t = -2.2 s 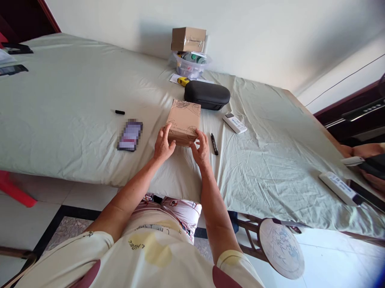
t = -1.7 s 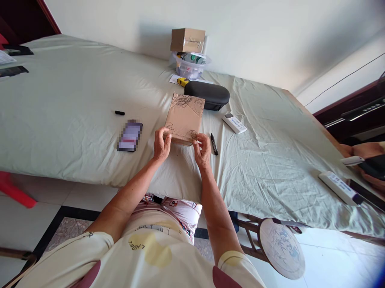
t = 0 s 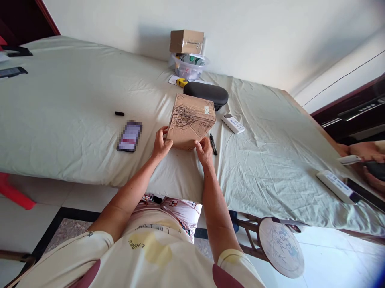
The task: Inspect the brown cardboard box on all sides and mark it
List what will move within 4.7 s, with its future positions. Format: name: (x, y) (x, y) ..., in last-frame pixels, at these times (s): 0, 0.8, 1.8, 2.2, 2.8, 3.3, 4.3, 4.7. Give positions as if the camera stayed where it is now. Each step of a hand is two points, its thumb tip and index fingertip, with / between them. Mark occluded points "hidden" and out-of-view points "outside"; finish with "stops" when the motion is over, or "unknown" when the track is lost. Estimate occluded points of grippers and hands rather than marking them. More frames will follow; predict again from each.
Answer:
brown cardboard box with black scribbles: (191, 122) (187, 119) (190, 119) (192, 118) (192, 116) (188, 115) stops
left hand: (171, 140)/(167, 127) (173, 114)/(175, 106) (176, 114)/(177, 112) (187, 116)/(180, 112) (187, 122)/(192, 112) (205, 118)/(189, 113) (200, 119)/(186, 113) (200, 123)/(186, 108)
right hand: (194, 140)/(196, 140) (188, 144)/(190, 142) (188, 145)/(191, 143) (188, 144)/(192, 144) (187, 145)/(191, 143) (187, 145)/(190, 144) (185, 147)/(188, 148) (183, 147)/(185, 148)

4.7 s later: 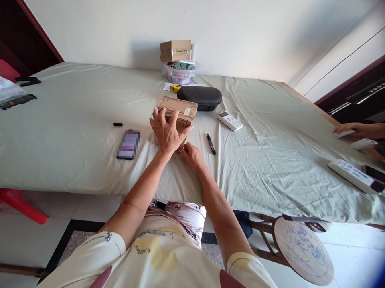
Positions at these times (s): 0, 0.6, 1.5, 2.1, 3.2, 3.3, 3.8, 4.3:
left hand: (191, 125)/(177, 113) (178, 122)/(178, 119) (172, 130)/(170, 113) (178, 139)/(164, 126) stops
right hand: (180, 150)/(183, 151) (180, 151)/(177, 152) (184, 148)/(187, 149) (182, 146)/(186, 149) (188, 122)/(191, 111) (187, 124)/(192, 110) (187, 126)/(192, 111) (195, 136)/(195, 131)

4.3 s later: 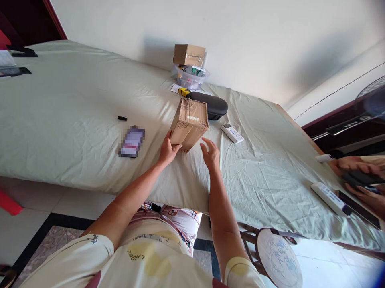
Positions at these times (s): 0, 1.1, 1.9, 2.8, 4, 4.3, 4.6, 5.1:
brown cardboard box with black scribbles: (189, 124) (197, 125) (196, 126) (203, 126) stops
black marker pen: hidden (220, 147) (222, 146) (209, 148) (214, 149) stops
smartphone with lit screen: (132, 142) (132, 142) (132, 142) (133, 138) (168, 139) (191, 146) (194, 144) (172, 136)
left hand: (181, 144)/(171, 129) (179, 145)/(172, 129) (180, 145)/(170, 128) (138, 144)/(120, 139) (174, 155)/(155, 138) (194, 158)/(177, 141) (198, 156)/(178, 142) (178, 148)/(156, 136)
right hand: (201, 142)/(201, 138) (213, 146)/(214, 138) (217, 146)/(219, 137) (204, 148)/(209, 144) (200, 156)/(193, 151) (189, 177)/(182, 170) (194, 171)/(182, 161) (193, 166)/(183, 156)

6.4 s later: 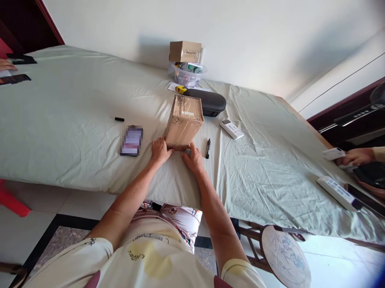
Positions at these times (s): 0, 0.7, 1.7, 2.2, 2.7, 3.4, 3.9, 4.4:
brown cardboard box with black scribbles: (184, 122) (192, 125) (180, 132) (182, 134) (184, 131) (185, 132) (179, 132) (180, 132)
left hand: (172, 150)/(167, 139) (175, 147)/(169, 132) (161, 134)/(161, 129) (170, 140)/(165, 135) (172, 143)/(178, 136) (175, 147)/(181, 138) (178, 149)/(179, 136) (179, 149)/(180, 140)
right hand: (182, 155)/(186, 141) (182, 151)/(189, 147) (201, 145)/(200, 153) (201, 144)/(202, 148) (189, 148)/(190, 137) (203, 147)/(205, 138) (185, 154)/(181, 146) (184, 151)/(179, 144)

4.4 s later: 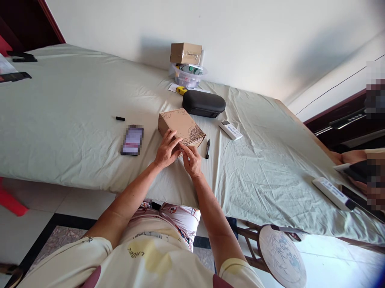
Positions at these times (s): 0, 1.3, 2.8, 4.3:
brown cardboard box with black scribbles: (182, 131) (181, 131) (188, 127) (183, 126)
left hand: (180, 148)/(181, 139) (179, 146)/(178, 139) (169, 145)/(172, 139) (181, 148)/(162, 130)
right hand: (184, 151)/(179, 143) (197, 148)/(203, 138) (203, 145)/(205, 137) (179, 152)/(181, 150)

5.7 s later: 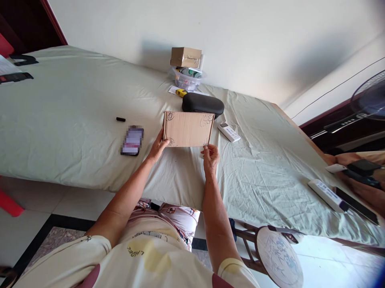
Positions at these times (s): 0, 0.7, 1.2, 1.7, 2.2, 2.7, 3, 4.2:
brown cardboard box with black scribbles: (188, 129) (182, 130) (187, 132) (181, 127) (181, 125) (189, 129) (193, 131) (181, 136)
left hand: (168, 140)/(167, 125) (154, 131)/(157, 127) (160, 134)/(162, 127) (170, 138)/(169, 135) (173, 142)/(161, 124) (175, 144)/(168, 127) (178, 148)/(173, 131) (166, 138)/(159, 122)
right hand: (205, 146)/(205, 147) (193, 151)/(195, 153) (209, 147)/(212, 137) (201, 149)/(205, 141) (184, 151)/(188, 149) (191, 149)/(192, 151) (204, 147)/(205, 142) (197, 147)/(196, 153)

